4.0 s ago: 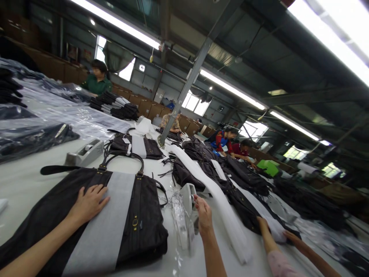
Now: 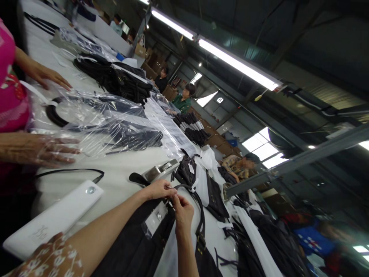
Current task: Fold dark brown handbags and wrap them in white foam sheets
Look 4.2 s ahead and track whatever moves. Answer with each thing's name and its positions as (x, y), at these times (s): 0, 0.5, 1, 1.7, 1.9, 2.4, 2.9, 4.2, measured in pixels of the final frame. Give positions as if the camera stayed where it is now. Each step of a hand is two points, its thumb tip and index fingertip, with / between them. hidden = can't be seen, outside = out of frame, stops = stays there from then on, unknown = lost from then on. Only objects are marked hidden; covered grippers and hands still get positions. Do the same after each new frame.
white hang tag in clear sleeve: (156, 219) (157, 218) (157, 219) (163, 222) (163, 222) (162, 220) (161, 221) (159, 223)
left hand: (176, 191)/(171, 193) (173, 195)/(173, 197) (174, 195)/(172, 198) (173, 197)/(171, 200) (172, 196)/(171, 200) (171, 194)/(170, 198) (172, 196)/(170, 199) (174, 200)/(172, 202)
right hand: (174, 194)/(172, 195) (172, 197)/(171, 198) (172, 198)/(169, 198) (173, 199)/(168, 202) (173, 200)/(169, 202) (175, 201)/(170, 201) (173, 201)/(168, 202) (171, 202)/(168, 203)

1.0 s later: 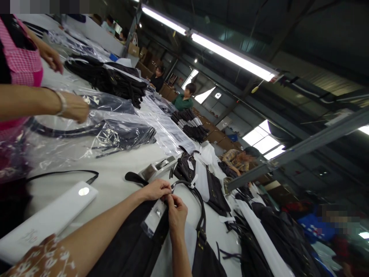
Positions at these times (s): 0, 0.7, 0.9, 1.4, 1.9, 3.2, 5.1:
white hang tag in clear sleeve: (155, 217) (161, 219) (161, 219) (160, 217) (159, 218) (157, 221) (170, 192)

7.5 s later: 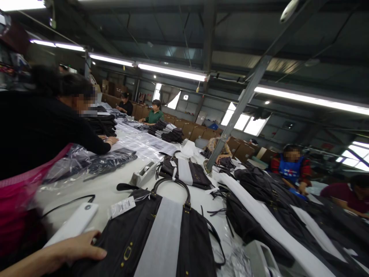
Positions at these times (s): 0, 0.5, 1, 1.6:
dark brown handbag with white foam band: (159, 240) (178, 214) (197, 187) (196, 144)
white hang tag in clear sleeve: (123, 207) hidden hidden (179, 130)

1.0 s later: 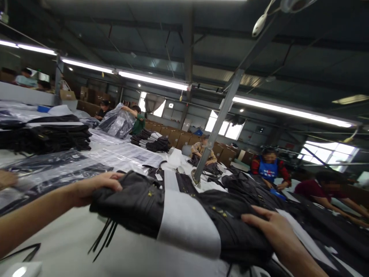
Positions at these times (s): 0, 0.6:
dark brown handbag with white foam band: (182, 219) (180, 155)
left hand: (129, 180)/(137, 175) (156, 154)/(157, 149)
right hand: (243, 212)/(240, 208) (206, 163)/(208, 160)

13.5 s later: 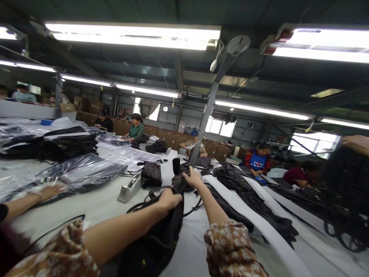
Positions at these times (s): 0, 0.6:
dark brown handbag, unwrapped: (157, 231) (163, 246)
left hand: (184, 193)/(180, 187) outside/(207, 267)

